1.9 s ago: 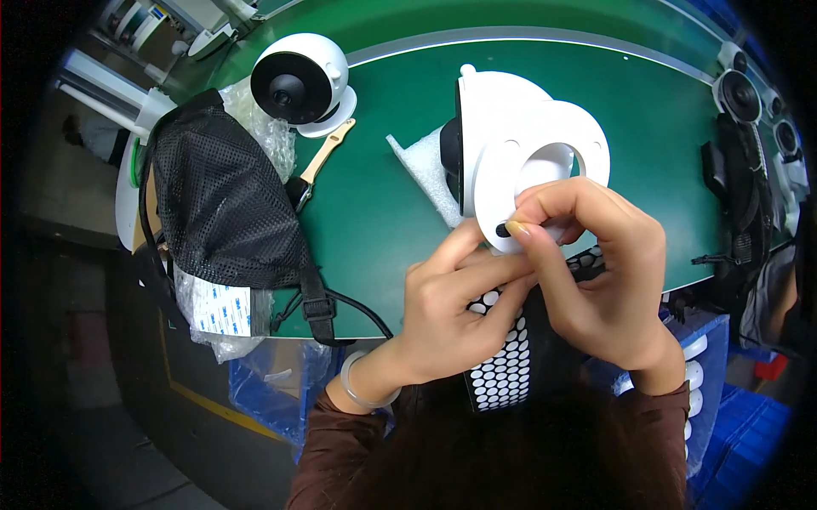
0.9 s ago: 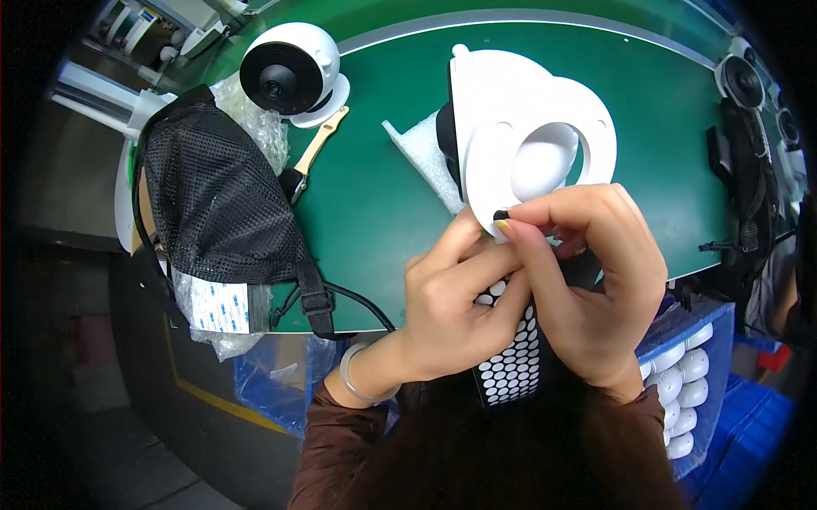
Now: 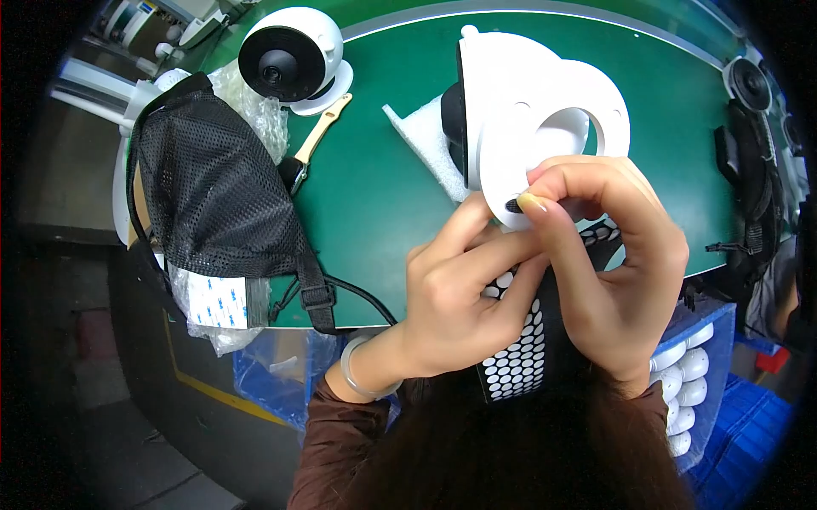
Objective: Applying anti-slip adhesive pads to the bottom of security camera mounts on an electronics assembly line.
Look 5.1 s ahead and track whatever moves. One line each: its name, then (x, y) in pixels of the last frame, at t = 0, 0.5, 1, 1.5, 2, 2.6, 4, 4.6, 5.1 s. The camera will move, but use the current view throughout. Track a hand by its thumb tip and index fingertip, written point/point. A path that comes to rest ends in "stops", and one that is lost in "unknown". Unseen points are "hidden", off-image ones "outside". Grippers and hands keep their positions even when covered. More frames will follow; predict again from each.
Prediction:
white security camera with ring mount: (536, 117) (533, 118) (487, 150) (490, 84) stops
black adhesive pad sheet with white dots: (541, 325) (538, 326) (519, 335) (537, 309) (556, 308) (547, 322) (545, 315) (534, 303) (502, 273)
small round black pad: (513, 205) (509, 208) (436, 124) stops
left hand: (533, 256)/(546, 231) (531, 257)/(544, 233) (490, 296)/(508, 282) (489, 309)/(439, 231) (518, 307)/(532, 240) (516, 284)/(525, 264) (517, 285)/(527, 244) (515, 259)/(519, 232) (474, 242)/(481, 218)
right hand: (546, 203)/(552, 195) (540, 204)/(546, 195) (569, 300)/(586, 231) (585, 264)/(607, 201) (606, 289)/(634, 212) (598, 296)/(617, 274) (579, 284)/(585, 253) (578, 260)/(582, 228) (562, 264)/(564, 251)

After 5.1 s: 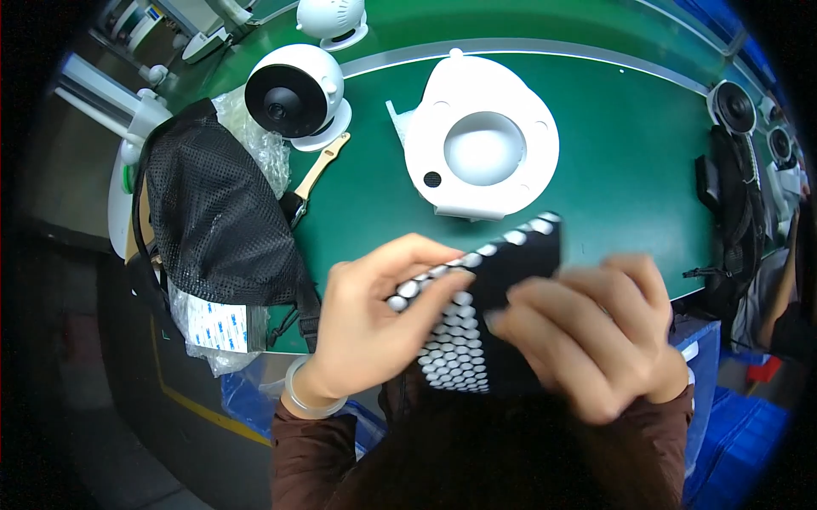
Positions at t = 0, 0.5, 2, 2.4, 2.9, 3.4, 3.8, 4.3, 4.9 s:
white security camera with ring mount: (481, 135) (495, 148) (495, 150) (495, 150) (495, 150) (495, 150) (496, 148) stops
black adhesive pad sheet with white dots: (485, 309) (493, 304) (491, 325) (497, 315) (502, 323) (503, 326) (500, 294) (501, 292) (490, 305)
left hand: (461, 281)/(467, 261) (462, 250)/(469, 231) (448, 299)/(453, 280) (450, 291)/(459, 271) (458, 296)/(472, 276) (469, 291)/(476, 275) (458, 261)/(459, 239) (463, 253)/(463, 234) (437, 276)/(443, 259)
right hand: (538, 302)/(539, 292) (555, 196)/(557, 192) (532, 295)/(527, 274) (543, 281)/(544, 263) (543, 288)/(546, 266) (551, 295)/(552, 274) (593, 140)/(588, 138) (569, 132)/(571, 130) (589, 241)/(585, 212)

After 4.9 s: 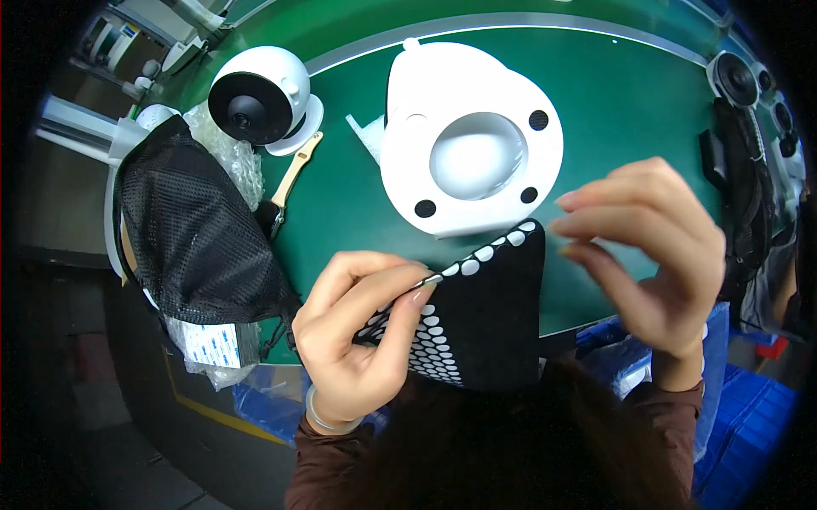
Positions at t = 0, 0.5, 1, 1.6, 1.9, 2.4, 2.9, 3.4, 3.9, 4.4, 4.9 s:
white security camera with ring mount: (470, 138) (470, 138) (470, 138) (470, 138) (462, 134) (450, 127) (446, 134) (522, 53) outside outside outside
white security camera with ring mount: (156, 117) (156, 117) (156, 117) (156, 117) (156, 117) (156, 117) (156, 117) (156, 117) (156, 117) (156, 117) outside
black adhesive pad sheet with white dots: (472, 316) (469, 321) (465, 325) (460, 321) (481, 303) (477, 307) (475, 312) (433, 300) (436, 328) (434, 320) (427, 307)
small round black pad: hidden hidden hidden hidden (486, 137) (428, 130) (431, 138) hidden hidden hidden hidden
left hand: (413, 287)/(416, 270) (410, 293)/(416, 278) (416, 293)/(430, 278) (411, 284)/(422, 268) (435, 261)/(442, 243) (448, 257)/(451, 235) (450, 260)/(454, 243) (384, 282)/(385, 268) (384, 302)/(385, 291) stops
right hand: (582, 240)/(575, 210) (541, 265)/(534, 245) (539, 267)/(544, 254) (542, 275)/(543, 257) (521, 141)/(519, 117) (452, 118)/(457, 104) (455, 111)/(470, 98) outside outside (470, 25)/(471, 21) (312, 44)/(266, 3)

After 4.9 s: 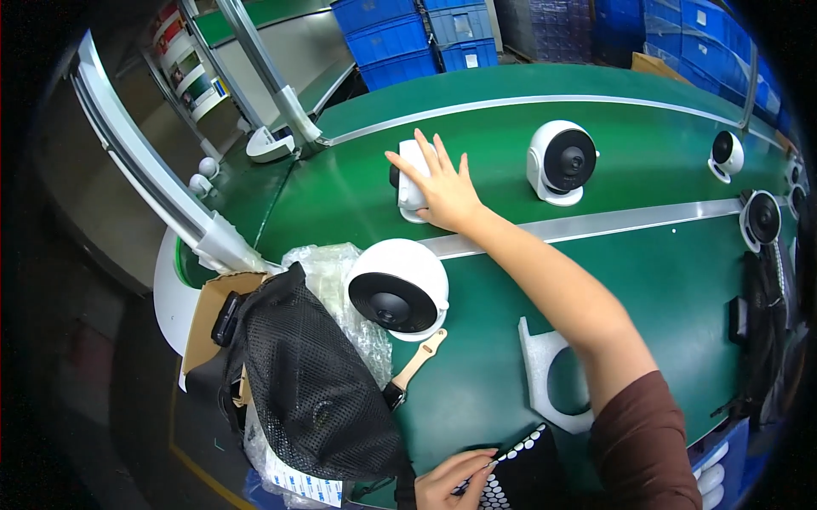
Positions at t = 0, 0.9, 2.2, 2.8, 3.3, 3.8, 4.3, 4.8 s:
white security camera with ring mount: (414, 178) (598, 411) (604, 402) (602, 399) (611, 392) (604, 394) stops
black adhesive pad sheet with white dots: (521, 474) (575, 490) outside (572, 494) (579, 494) (575, 497) (569, 508) (577, 505)
small round black pad: hidden hidden hidden (590, 432) (584, 431) (580, 435) stops
left hand: (489, 469)/(490, 461) (562, 456)/(569, 449) (560, 494)/(569, 492) (569, 457)/(572, 447) (581, 454)/(585, 447) (576, 458)/(580, 451) (552, 499)/(560, 487) (565, 488)/(570, 479)
right hand: (425, 210)/(391, 156) (589, 326)/(573, 302) (632, 470)/(639, 463) (609, 436)/(611, 427) (604, 428)/(606, 425) (609, 422)/(620, 412) (613, 484)/(622, 472) (622, 479)/(633, 469)

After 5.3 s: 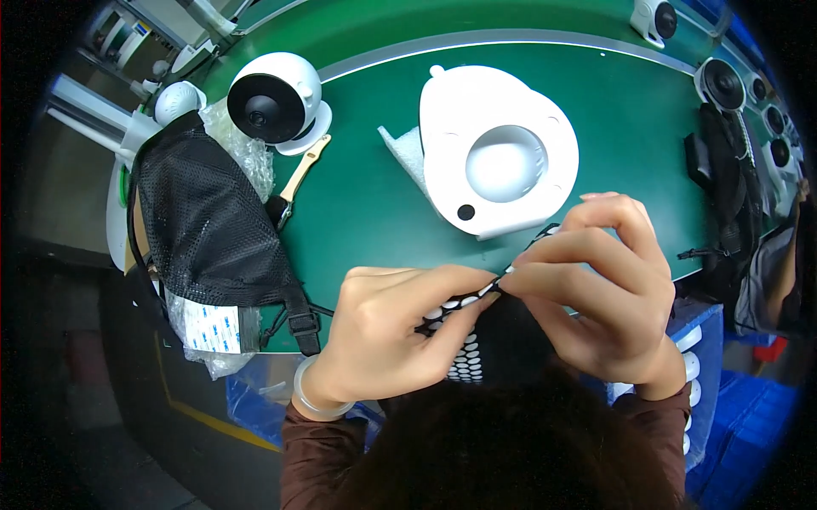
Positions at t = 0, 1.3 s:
black adhesive pad sheet with white dots: (495, 325) (495, 294)
left hand: (477, 296)/(482, 276) (464, 247)/(461, 230)
right hand: (528, 285)/(524, 271) (571, 181)/(571, 178)

